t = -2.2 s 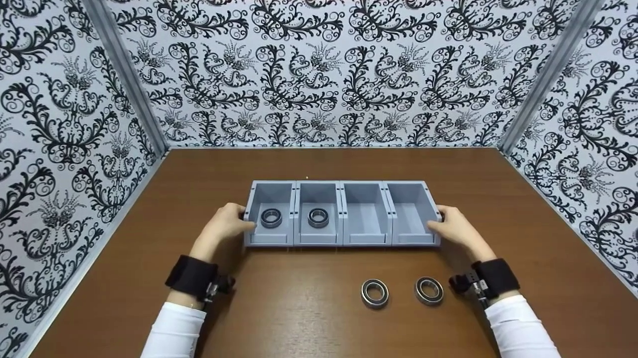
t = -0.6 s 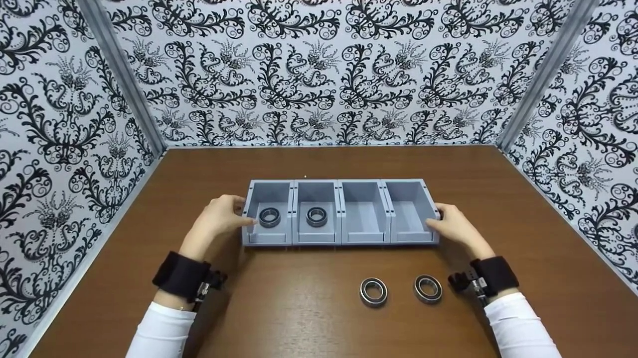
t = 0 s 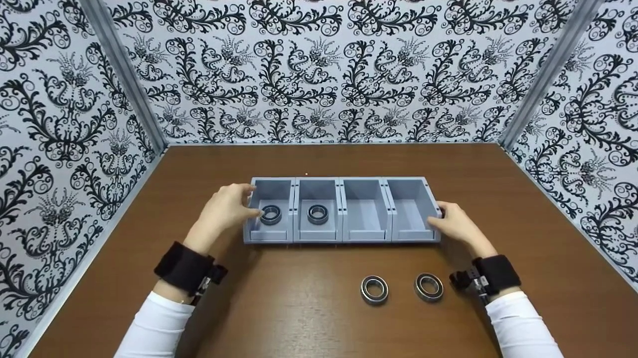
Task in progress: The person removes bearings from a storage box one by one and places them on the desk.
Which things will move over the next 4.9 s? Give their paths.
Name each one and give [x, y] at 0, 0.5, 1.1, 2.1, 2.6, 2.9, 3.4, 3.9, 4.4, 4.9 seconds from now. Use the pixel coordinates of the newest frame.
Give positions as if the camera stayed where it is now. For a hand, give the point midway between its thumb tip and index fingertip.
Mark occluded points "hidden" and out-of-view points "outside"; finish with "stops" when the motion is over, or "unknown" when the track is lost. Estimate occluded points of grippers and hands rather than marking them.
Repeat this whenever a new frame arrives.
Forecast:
left hand: [260, 203] [278, 197] [298, 196] [325, 206] [328, 211] [329, 212] [329, 214] [325, 217] stops

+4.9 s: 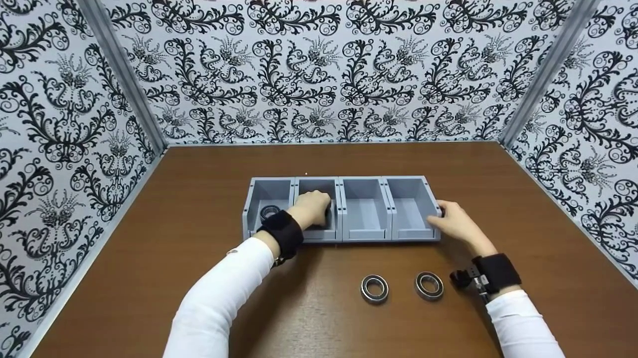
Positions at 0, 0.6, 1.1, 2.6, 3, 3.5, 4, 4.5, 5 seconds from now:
black and silver ball bearing: [326, 213] [327, 212] [327, 212] [327, 206] [327, 204] [327, 203] [326, 200] [326, 198] [326, 194]
left hand: [323, 220] [323, 220] [324, 220] [324, 215] [324, 215] [324, 212] [326, 209] [325, 207] [325, 204]

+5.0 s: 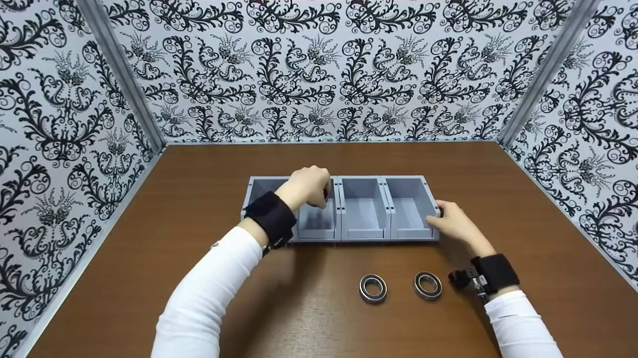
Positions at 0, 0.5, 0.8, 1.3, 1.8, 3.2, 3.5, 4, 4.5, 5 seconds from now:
black and silver ball bearing: [325, 194] [324, 192] [324, 193] [324, 197] [323, 201] [323, 220] [323, 225] [322, 231] [321, 236] [322, 243]
left hand: [323, 203] [322, 202] [322, 204] [324, 206] [324, 212] [326, 228] [326, 233] [325, 239] [324, 245] [324, 254]

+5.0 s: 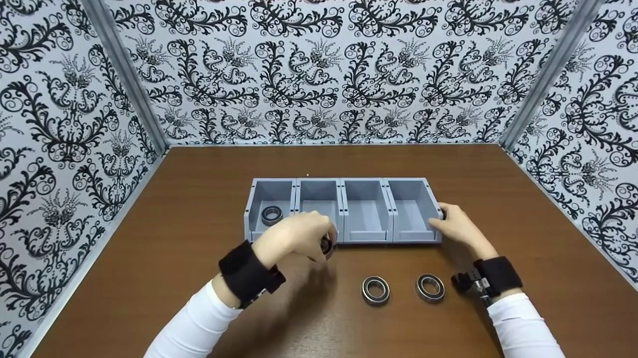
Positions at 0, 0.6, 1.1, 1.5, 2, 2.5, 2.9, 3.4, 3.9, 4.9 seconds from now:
black and silver ball bearing: [325, 245] [328, 253] [327, 262] [328, 272] [328, 278] [326, 283] [326, 287] stops
left hand: [327, 256] [328, 264] [329, 271] [330, 280] [330, 286] [329, 291] [328, 294] stops

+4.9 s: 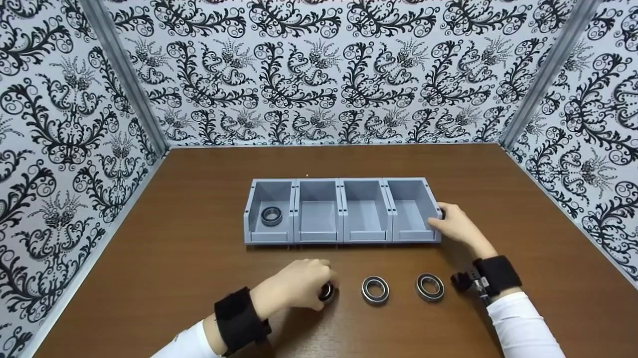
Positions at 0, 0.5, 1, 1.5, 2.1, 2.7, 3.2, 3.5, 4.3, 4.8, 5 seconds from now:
left hand: [328, 299] [328, 299] [328, 300] [328, 301] [329, 301] [328, 299] [320, 291] [318, 281] [299, 254] [291, 238] [288, 232]

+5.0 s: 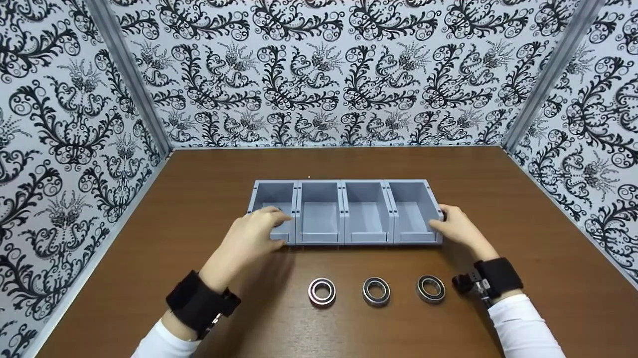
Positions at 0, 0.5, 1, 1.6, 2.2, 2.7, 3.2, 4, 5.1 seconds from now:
left hand: [289, 232] [283, 222] [282, 219] [281, 217] [282, 216] [278, 218] stops

